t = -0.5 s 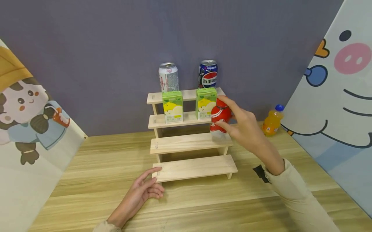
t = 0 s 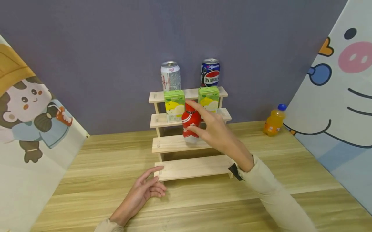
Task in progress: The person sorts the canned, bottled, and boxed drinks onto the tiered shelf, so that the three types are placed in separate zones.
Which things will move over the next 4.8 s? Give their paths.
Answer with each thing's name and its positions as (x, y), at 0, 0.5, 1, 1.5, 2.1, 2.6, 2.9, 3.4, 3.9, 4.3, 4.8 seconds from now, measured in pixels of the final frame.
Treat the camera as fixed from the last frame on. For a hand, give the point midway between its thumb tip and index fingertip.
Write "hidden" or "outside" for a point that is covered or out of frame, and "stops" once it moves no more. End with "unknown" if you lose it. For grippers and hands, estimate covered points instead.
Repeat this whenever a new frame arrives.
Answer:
red drink bottle: (191, 124) (181, 129) stops
orange soda bottle with blue cap: (274, 121) (274, 121) (274, 121) (274, 121) (274, 121) (274, 121) (274, 121) (274, 120) (273, 119) (273, 118) (268, 117)
right hand: (189, 116) (177, 120) (180, 119) (200, 117) (247, 102) (274, 103) (282, 107) (282, 111) (282, 110) (281, 111) (273, 109)

